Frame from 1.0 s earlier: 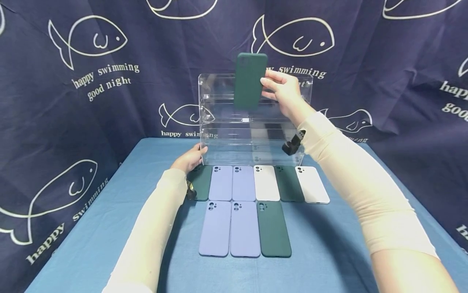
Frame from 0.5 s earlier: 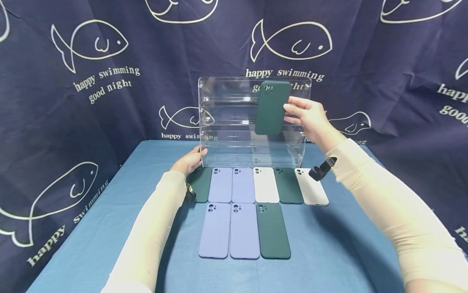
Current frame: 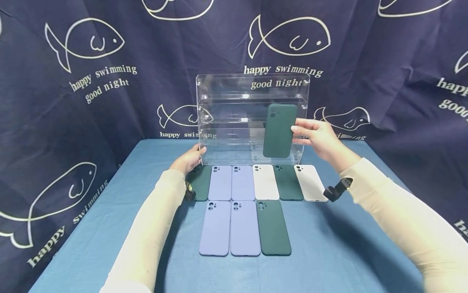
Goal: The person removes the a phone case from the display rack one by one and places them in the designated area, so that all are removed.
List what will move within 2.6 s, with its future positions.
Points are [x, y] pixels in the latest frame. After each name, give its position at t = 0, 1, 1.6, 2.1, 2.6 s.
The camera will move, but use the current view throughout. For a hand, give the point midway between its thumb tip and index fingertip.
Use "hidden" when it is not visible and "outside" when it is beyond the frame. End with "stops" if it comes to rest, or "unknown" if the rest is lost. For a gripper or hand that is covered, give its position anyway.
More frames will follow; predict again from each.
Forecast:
dark green phone case: [280, 130] [299, 181] [302, 213] [302, 223] [302, 226]
right hand: [296, 124] [314, 175] [313, 206] [314, 216] [316, 220]

